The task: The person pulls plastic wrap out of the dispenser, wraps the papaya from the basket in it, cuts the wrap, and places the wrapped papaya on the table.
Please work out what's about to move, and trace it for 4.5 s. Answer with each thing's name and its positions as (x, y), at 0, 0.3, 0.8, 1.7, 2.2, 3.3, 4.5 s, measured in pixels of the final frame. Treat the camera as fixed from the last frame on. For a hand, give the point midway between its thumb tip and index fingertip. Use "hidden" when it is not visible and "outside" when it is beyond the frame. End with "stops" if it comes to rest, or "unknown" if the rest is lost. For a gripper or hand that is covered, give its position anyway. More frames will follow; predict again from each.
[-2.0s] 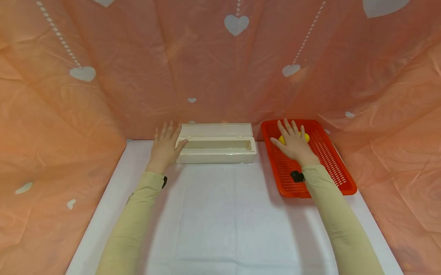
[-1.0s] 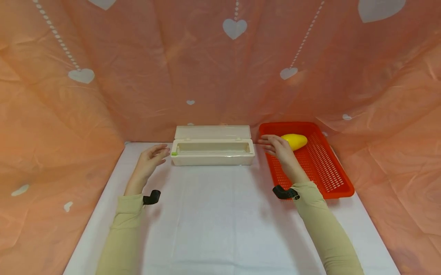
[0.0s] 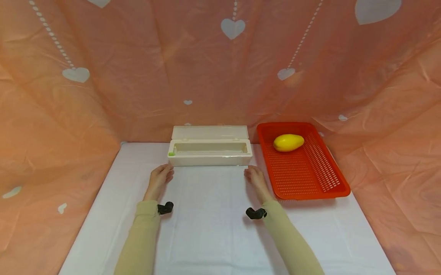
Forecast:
clear plastic wrap sheet: (210, 158) (210, 158) (210, 158) (210, 156) (210, 150) (211, 141) (209, 135)
left hand: (168, 166) (171, 164) (169, 162) (173, 154) (170, 146) (169, 129) (162, 120)
right hand: (246, 169) (246, 163) (242, 162) (243, 153) (243, 143) (247, 130) (245, 117)

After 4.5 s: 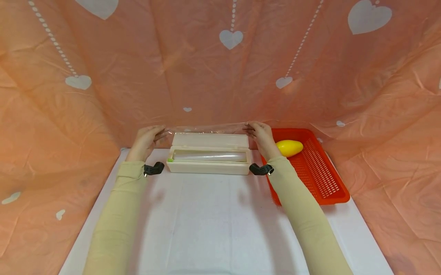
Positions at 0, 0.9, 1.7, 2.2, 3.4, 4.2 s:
clear plastic wrap sheet: (208, 141) (209, 135) (208, 128) (209, 127) (209, 127) (209, 123)
left hand: (162, 126) (163, 113) (159, 101) (158, 101) (160, 99) (157, 92)
right hand: (244, 122) (248, 117) (251, 106) (250, 104) (252, 103) (251, 94)

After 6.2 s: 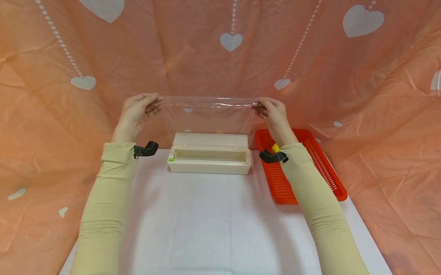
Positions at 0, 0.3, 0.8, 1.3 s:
left hand: (155, 94) (157, 97) (155, 92) (155, 79)
right hand: (254, 98) (257, 99) (257, 93) (260, 83)

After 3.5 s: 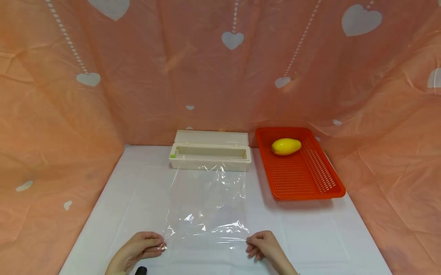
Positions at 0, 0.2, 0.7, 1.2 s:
right hand: (243, 243) (243, 244) (249, 238) (291, 154)

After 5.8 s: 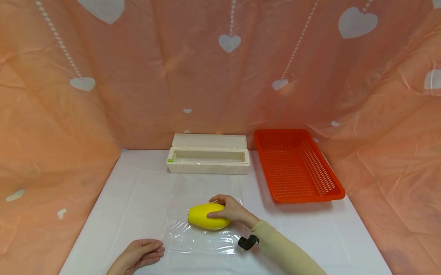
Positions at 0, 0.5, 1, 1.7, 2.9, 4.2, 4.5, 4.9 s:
clear plastic wrap sheet: (205, 213) (205, 213) (205, 212) (205, 213) (205, 213) (206, 200) (207, 197) (208, 196)
left hand: (159, 247) (159, 245) (158, 245) (159, 243) (159, 242) (159, 223) (161, 221) (165, 214)
right hand: (206, 210) (212, 209) (215, 211) (218, 209) (246, 230) (245, 223) (245, 215) (245, 203)

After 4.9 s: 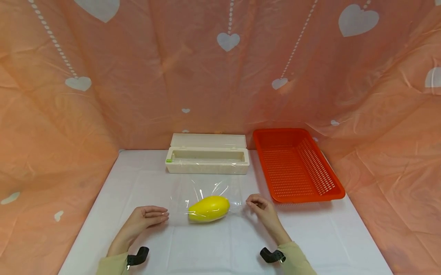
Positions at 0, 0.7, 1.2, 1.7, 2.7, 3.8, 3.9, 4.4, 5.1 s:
yellow papaya: (209, 209) (207, 203) (208, 203) (207, 199) stops
left hand: (164, 215) (166, 196) (173, 196) (171, 195) (174, 195) (173, 190) stops
right hand: (244, 203) (240, 190) (239, 189) (238, 188) (236, 189) (239, 189) (239, 190) (239, 190) (224, 187)

